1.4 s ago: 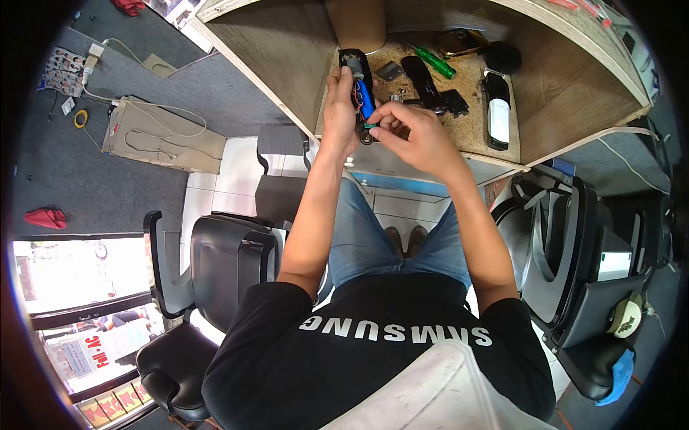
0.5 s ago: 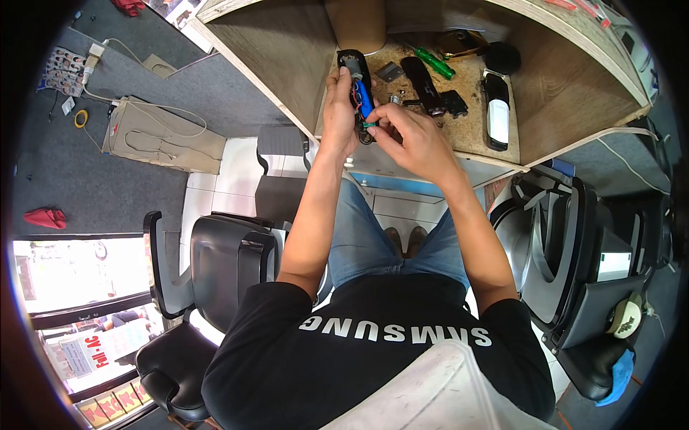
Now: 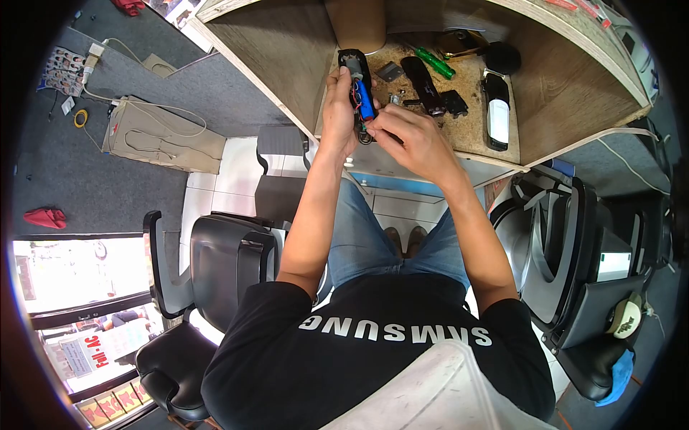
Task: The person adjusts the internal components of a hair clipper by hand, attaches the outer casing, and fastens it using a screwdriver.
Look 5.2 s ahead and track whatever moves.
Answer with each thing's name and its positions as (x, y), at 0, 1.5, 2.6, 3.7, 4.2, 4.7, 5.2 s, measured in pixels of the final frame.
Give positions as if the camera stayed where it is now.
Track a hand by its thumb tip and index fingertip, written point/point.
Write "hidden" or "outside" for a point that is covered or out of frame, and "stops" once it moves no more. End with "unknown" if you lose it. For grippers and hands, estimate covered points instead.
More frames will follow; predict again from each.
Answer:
open black hair clipper body with blue battery: (360, 96) (361, 95) (362, 90) (361, 90) (354, 95) (379, 141) (379, 148)
left hand: (343, 67)/(353, 71) (344, 66)/(356, 68) (355, 69)/(361, 63) (348, 71)/(367, 71) (339, 74)/(360, 74) (348, 118)/(399, 122) (343, 131)/(398, 123)
right hand: (376, 135)/(376, 127) (374, 130)/(375, 123) (382, 115)/(383, 106) (377, 123)/(375, 113) (383, 123)/(391, 113) (390, 206)/(403, 171) (394, 211)/(406, 178)

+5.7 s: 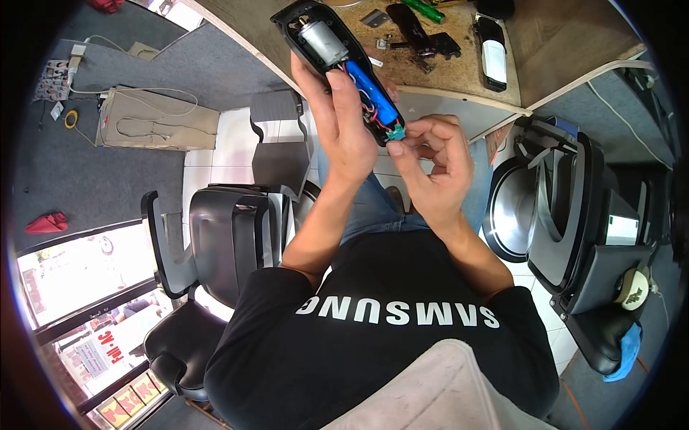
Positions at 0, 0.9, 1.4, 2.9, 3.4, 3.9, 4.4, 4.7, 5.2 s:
open black hair clipper body with blue battery: (350, 75) (366, 78) (377, 85) (395, 97) (401, 99) (394, 85) (355, 76) (349, 75) (348, 75)
left hand: (323, 71)/(328, 40) (343, 57)/(354, 43) (349, 56)/(384, 60) (381, 63)/(413, 84) (388, 63)/(420, 79) (374, 58)/(403, 41) (320, 69)/(353, 30) (309, 81)/(342, 33) (304, 82)/(354, 34)
right hand: (387, 145)/(409, 126) (396, 132)/(413, 119) (402, 129)/(408, 114) (413, 131)/(407, 119) (418, 144)/(410, 135) (411, 156)/(415, 147) (402, 153)/(411, 138) (397, 150)/(410, 138) (395, 143)/(406, 135)

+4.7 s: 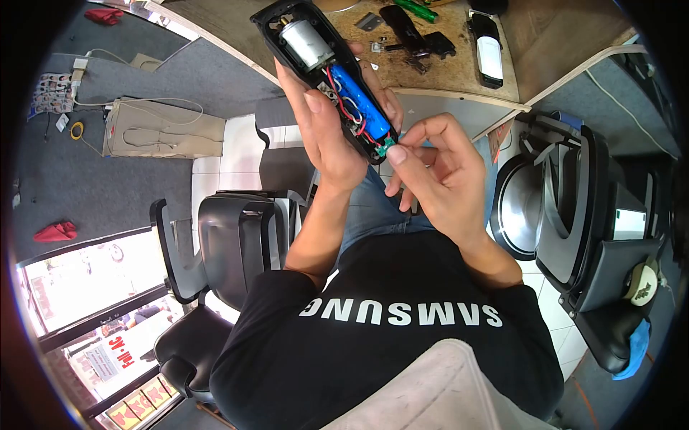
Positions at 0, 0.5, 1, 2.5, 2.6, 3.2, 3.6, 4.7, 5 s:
open black hair clipper body with blue battery: (335, 84) (334, 84) (343, 82) (354, 82) (354, 82) (418, 103) (445, 87) (430, 90) (437, 85)
left hand: (293, 94)/(328, 42) (289, 95)/(339, 42) (312, 90)/(337, 47) (326, 76)/(358, 51) (317, 74)/(365, 52) (402, 89)/(416, 65) (420, 141)/(406, 112) (404, 125)/(403, 115) (409, 136)/(412, 128)
right hand: (388, 154)/(402, 141) (386, 147)/(399, 138) (389, 144)/(401, 134) (389, 137)/(404, 133) (403, 129)/(405, 135) (442, 96)/(399, 120) (475, 78)/(411, 77) (450, 77)/(413, 101) (452, 81)/(419, 89)

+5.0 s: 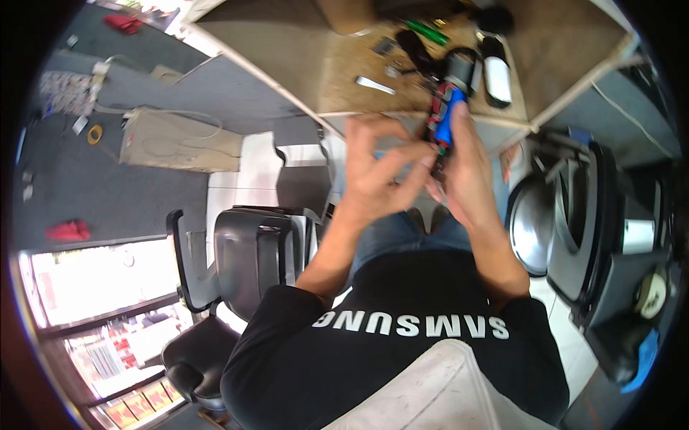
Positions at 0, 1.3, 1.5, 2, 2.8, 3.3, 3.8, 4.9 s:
open black hair clipper body with blue battery: (448, 107) (440, 103) (441, 104) (445, 94) (452, 95) (452, 95) (457, 94) (461, 95)
left hand: (423, 157)/(425, 149) (416, 158)/(422, 148) (417, 156)/(419, 143) (429, 152)/(419, 137) (421, 146)/(410, 130) (422, 149)/(411, 134) (421, 151)/(412, 136) (432, 149)/(418, 143)
right hand: (462, 104)/(432, 112) (449, 97)/(428, 112) (448, 98)/(428, 114) (465, 96)/(417, 96) (464, 100)/(423, 96) (460, 101)/(426, 100) (457, 104)/(437, 100) (475, 107)/(430, 92)

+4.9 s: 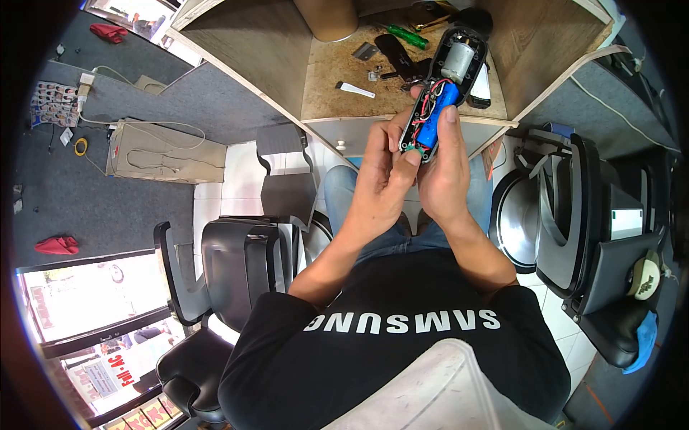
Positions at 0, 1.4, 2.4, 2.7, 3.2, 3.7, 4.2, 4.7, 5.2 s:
open black hair clipper body with blue battery: (441, 97) (427, 86) (432, 86) (433, 88) (438, 89) (438, 91) (447, 93) (453, 92) (453, 92)
left hand: (415, 150)/(400, 145) (413, 146)/(406, 114) (404, 145)/(401, 105) (403, 149)/(399, 109) (408, 152)/(402, 107) (426, 152)/(416, 133) (432, 154)/(413, 134) (414, 160)/(411, 130) (412, 162)/(411, 116)
right hand: (455, 108)/(411, 95) (420, 145)/(398, 89) (415, 146)/(404, 95) (418, 152)/(401, 92) (423, 147)/(406, 95) (441, 140)/(407, 83) (447, 152)/(408, 83) (437, 161)/(416, 81) (431, 164)/(415, 80)

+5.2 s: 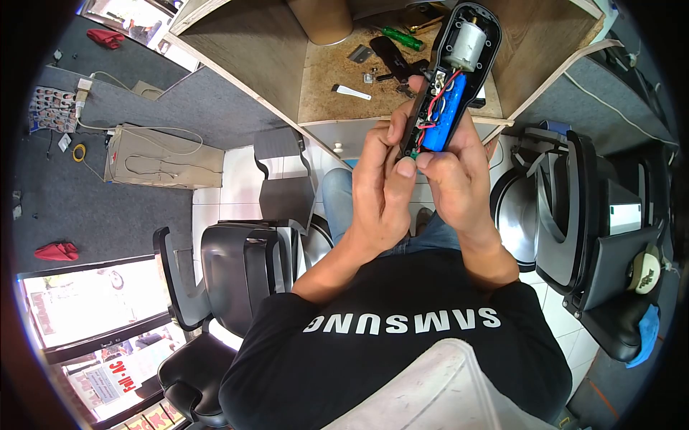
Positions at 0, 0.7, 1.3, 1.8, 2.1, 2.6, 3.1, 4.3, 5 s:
open black hair clipper body with blue battery: (447, 91) (398, 86) (378, 109) (379, 104) (331, 81) (322, 73) (325, 74) stops
dark glossy clipper cover: (392, 59) (392, 59) (392, 59) (392, 59) (392, 59) (392, 59) (374, 52) (359, 39) (312, 66)
left hand: (407, 161)/(406, 116) (385, 138)/(392, 127) (350, 84)/(396, 88) (348, 82)/(389, 83) (297, 70)/(339, 59) (290, 65)/(334, 48) (296, 65)/(338, 50) (300, 65)/(341, 56) (301, 67)/(338, 66)
right hand: (427, 162)/(409, 81) (396, 137)/(383, 94) (407, 148)/(370, 129) (405, 120)/(371, 108) (399, 117)/(381, 103) (404, 71)/(410, 60) (399, 72)/(406, 60) (391, 64)/(401, 47) (342, 94)/(355, 73)

